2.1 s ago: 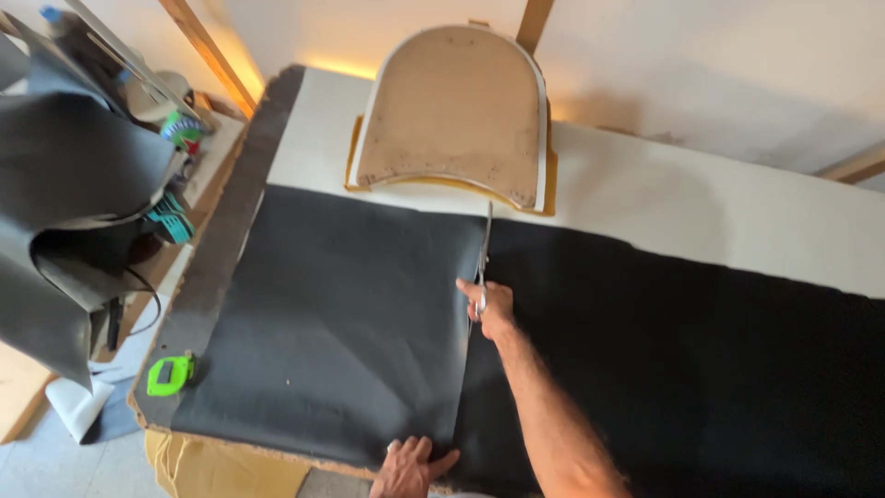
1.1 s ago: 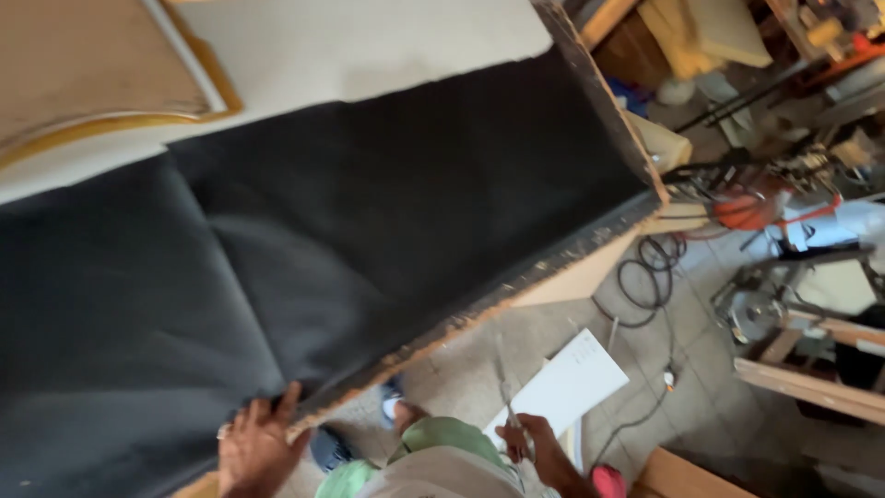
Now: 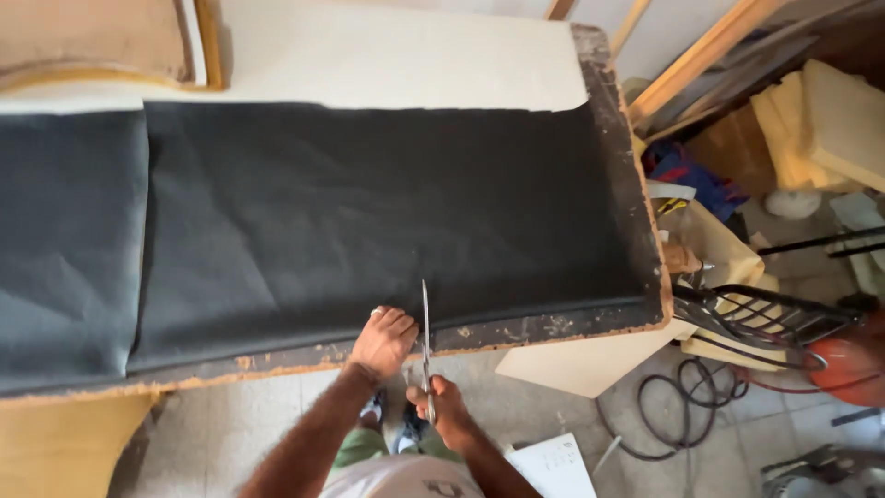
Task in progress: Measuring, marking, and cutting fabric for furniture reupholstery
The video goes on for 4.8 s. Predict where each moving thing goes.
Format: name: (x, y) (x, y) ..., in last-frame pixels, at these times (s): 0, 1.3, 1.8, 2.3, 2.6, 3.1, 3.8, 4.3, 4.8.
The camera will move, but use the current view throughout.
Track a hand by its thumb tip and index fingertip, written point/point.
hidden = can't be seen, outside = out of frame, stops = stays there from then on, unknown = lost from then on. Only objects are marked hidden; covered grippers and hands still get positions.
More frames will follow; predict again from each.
large metal scissors: (426, 354) (425, 314) (423, 292) (422, 267) (418, 248) (415, 229) (416, 212) stops
left hand: (414, 336)/(410, 337) (406, 341)/(405, 335) (399, 341)/(399, 344) (401, 331)/(396, 340) (399, 328)/(393, 340) (405, 341)/(397, 334) (433, 361)/(432, 321) (436, 355)/(445, 301) (435, 342)/(459, 299)
right hand: (409, 396)/(423, 402) (409, 340)/(419, 354) (400, 313)/(414, 331) (399, 285)/(417, 290) (395, 280)/(428, 285) (394, 255)/(419, 265) (396, 231)/(414, 248) stops

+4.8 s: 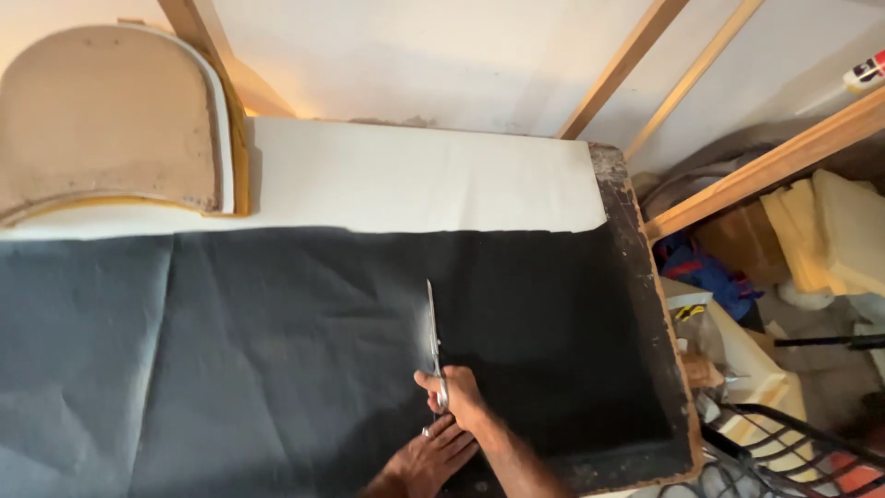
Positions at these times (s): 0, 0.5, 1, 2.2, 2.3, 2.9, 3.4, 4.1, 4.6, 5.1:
large metal scissors: (436, 346) (431, 315) (429, 299) (427, 255) (429, 251) outside (728, 479) (696, 443) (654, 451) (665, 443)
left hand: (450, 494)/(476, 442) outside/(473, 441) (452, 471)/(473, 447) (453, 468)/(473, 450) (452, 464)/(473, 447) (456, 461)/(475, 444) (604, 432)/(572, 393) (651, 421)/(599, 346) stops
right hand: (414, 369)/(432, 385) (406, 346)/(428, 359) (405, 332)/(428, 344) (406, 273)/(427, 289) (408, 269)/(426, 288) outside outside/(780, 490) (742, 483)/(724, 432) (708, 470)/(700, 445) (707, 468)/(695, 431)

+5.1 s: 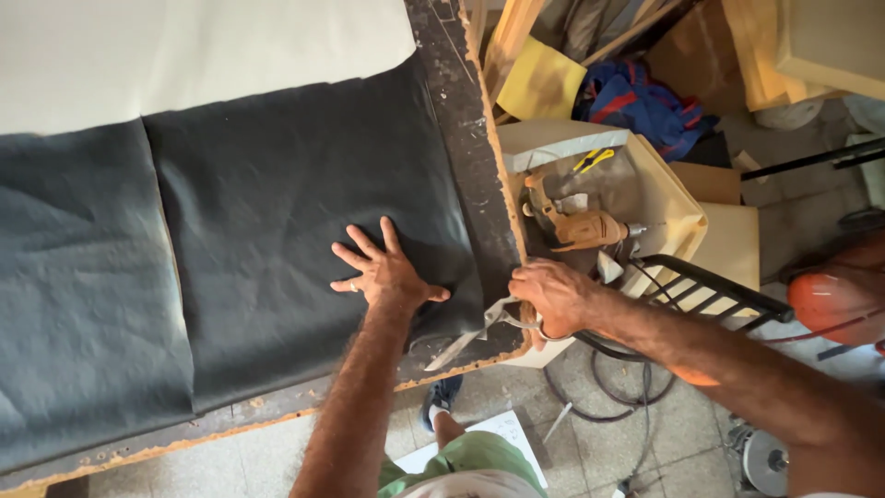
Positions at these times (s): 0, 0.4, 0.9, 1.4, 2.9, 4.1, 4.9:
large metal scissors: (487, 321) (488, 320) (474, 330) (452, 338) (416, 358) hidden hidden
right hand: (530, 341)/(525, 302) (536, 343)/(527, 304) (522, 326)/(523, 313) (504, 336)/(495, 325) (432, 371)/(432, 356) unknown

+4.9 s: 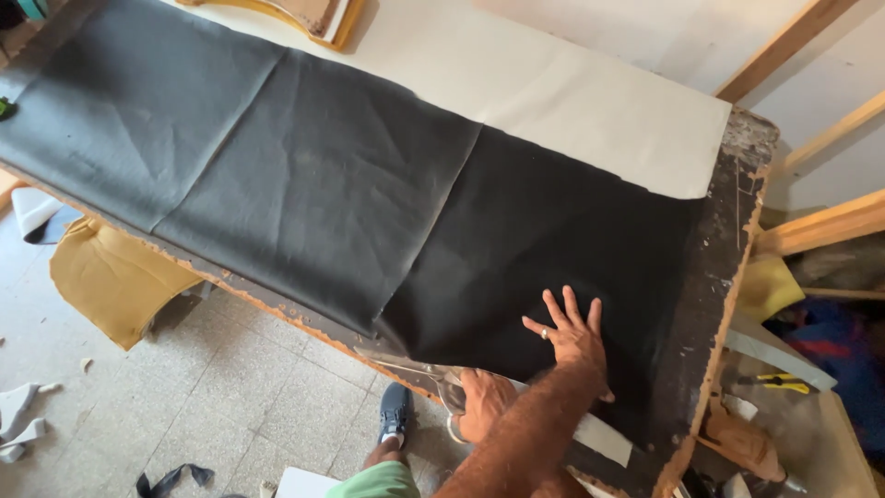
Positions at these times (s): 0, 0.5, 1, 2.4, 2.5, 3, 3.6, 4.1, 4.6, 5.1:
large metal scissors: hidden (403, 366) hidden (434, 380) (441, 383) (390, 350) (357, 341) (343, 342) (296, 311) (292, 314)
left hand: (598, 362)/(603, 303) (575, 339)/(590, 293) (575, 340)/(584, 302) (340, 259)/(353, 232) (356, 256)/(358, 228) (387, 293)/(369, 203) (386, 294)/(370, 204) (382, 292)/(367, 204) (369, 287)/(360, 204) (349, 264)/(349, 196)

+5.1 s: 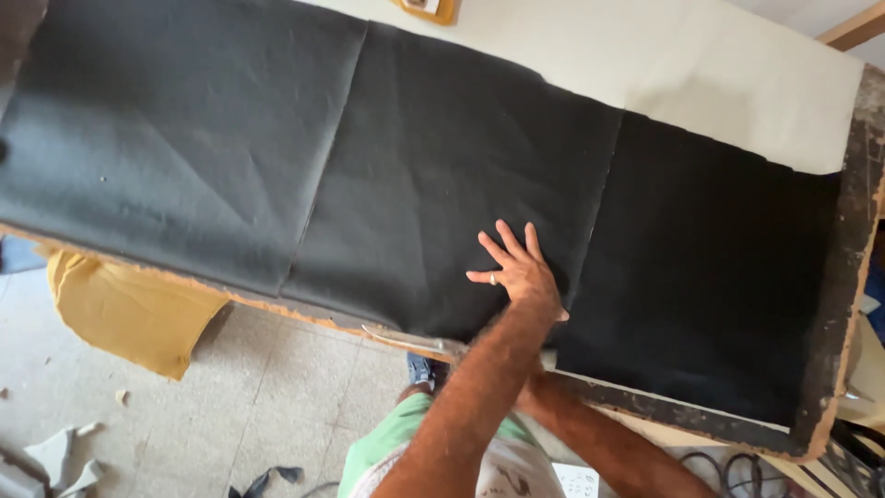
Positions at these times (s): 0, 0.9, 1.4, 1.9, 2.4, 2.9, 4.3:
large metal scissors: (440, 346) (408, 342) (382, 332) (373, 331) (358, 322) (278, 291) (299, 307)
left hand: (556, 309)/(530, 228) (478, 273)/(453, 225) (386, 294)/(376, 189) (385, 293)/(373, 191) (394, 291)/(378, 185) (391, 292)/(375, 187) (246, 265)/(220, 161)
right hand: (498, 369)/(508, 367) (439, 391)/(448, 349) (410, 362)/(423, 354) (383, 355)/(401, 339) (362, 339)/(376, 327) (348, 340)/(361, 340) (329, 338)/(346, 325)

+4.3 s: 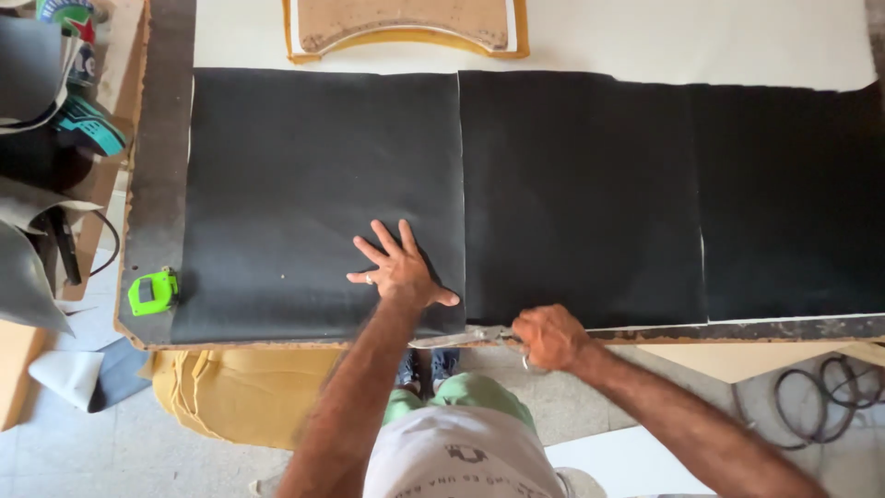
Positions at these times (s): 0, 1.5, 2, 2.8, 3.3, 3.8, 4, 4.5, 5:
large metal scissors: (477, 336) (424, 342) (407, 353) (344, 345) (338, 347) (318, 346) (309, 346) (296, 348) (231, 352)
left hand: (459, 308)/(403, 227) (454, 305)/(396, 223) (449, 305)/(395, 224) (446, 305)/(392, 225) (297, 313)/(259, 219) (292, 314)/(252, 221) stops
right hand: (516, 355)/(527, 338) (469, 359)/(460, 338) (430, 364)/(428, 341) (392, 361)/(397, 347) (381, 375)/(375, 345) (371, 368)/(363, 347) (355, 364)/(354, 354) (338, 367)/(337, 356) (301, 370)/(309, 355)

